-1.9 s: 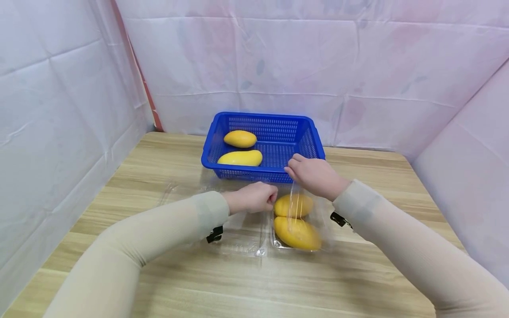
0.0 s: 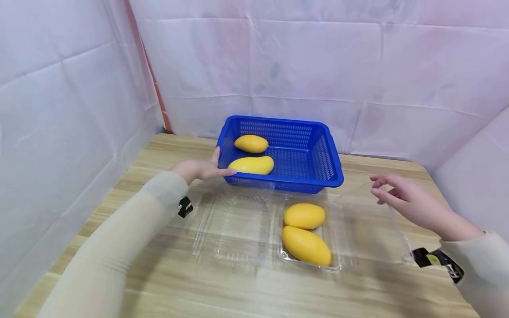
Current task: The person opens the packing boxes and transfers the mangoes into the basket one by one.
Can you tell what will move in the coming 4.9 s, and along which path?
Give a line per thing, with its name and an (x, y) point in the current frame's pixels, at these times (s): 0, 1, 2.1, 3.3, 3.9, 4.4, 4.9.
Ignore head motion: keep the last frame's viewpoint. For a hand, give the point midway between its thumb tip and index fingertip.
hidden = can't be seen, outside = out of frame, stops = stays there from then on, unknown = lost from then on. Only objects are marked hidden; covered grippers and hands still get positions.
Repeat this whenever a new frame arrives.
large yellow-orange mango: (306, 246) (306, 246) (306, 246) (302, 241) (302, 239) (303, 236) (304, 234)
clear plastic clamshell box: (340, 233) (336, 236) (328, 231) stops
right hand: (386, 195) (375, 223) (328, 224) (308, 246) (307, 243) (308, 240) (310, 237)

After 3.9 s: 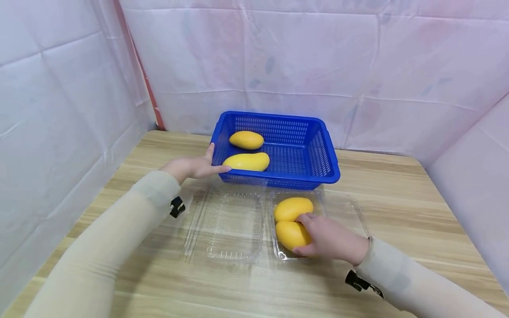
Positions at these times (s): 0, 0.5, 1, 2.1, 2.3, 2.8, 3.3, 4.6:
large yellow-orange mango: (297, 237) (298, 234) (299, 231) (300, 224) (301, 223) (302, 220) (304, 217) (305, 212)
right hand: (303, 241) (304, 237) (306, 234) (308, 228) (308, 227) (309, 224) (311, 222) (311, 218)

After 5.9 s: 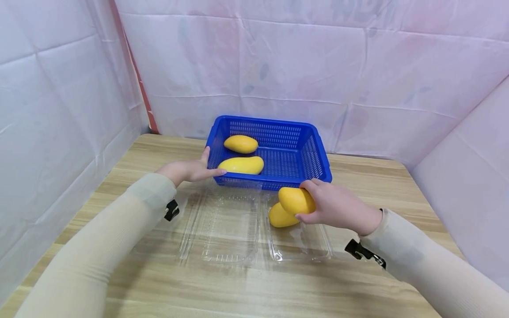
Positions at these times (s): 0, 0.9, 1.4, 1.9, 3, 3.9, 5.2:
large yellow-orange mango: (301, 203) (303, 194) (304, 192) (302, 189) (304, 182) (305, 172) (301, 161)
right hand: (308, 207) (310, 198) (311, 196) (310, 192) (312, 183) (314, 175) (310, 163)

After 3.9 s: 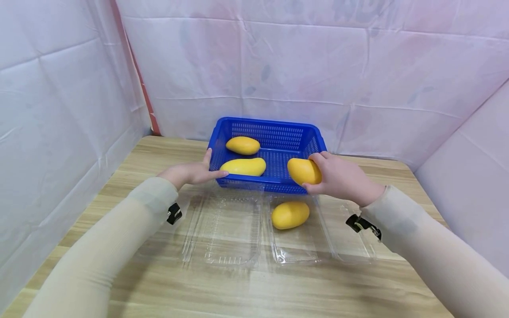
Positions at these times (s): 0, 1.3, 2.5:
large yellow-orange mango: (308, 173) (303, 162) (298, 152)
right hand: (317, 177) (312, 164) (307, 154)

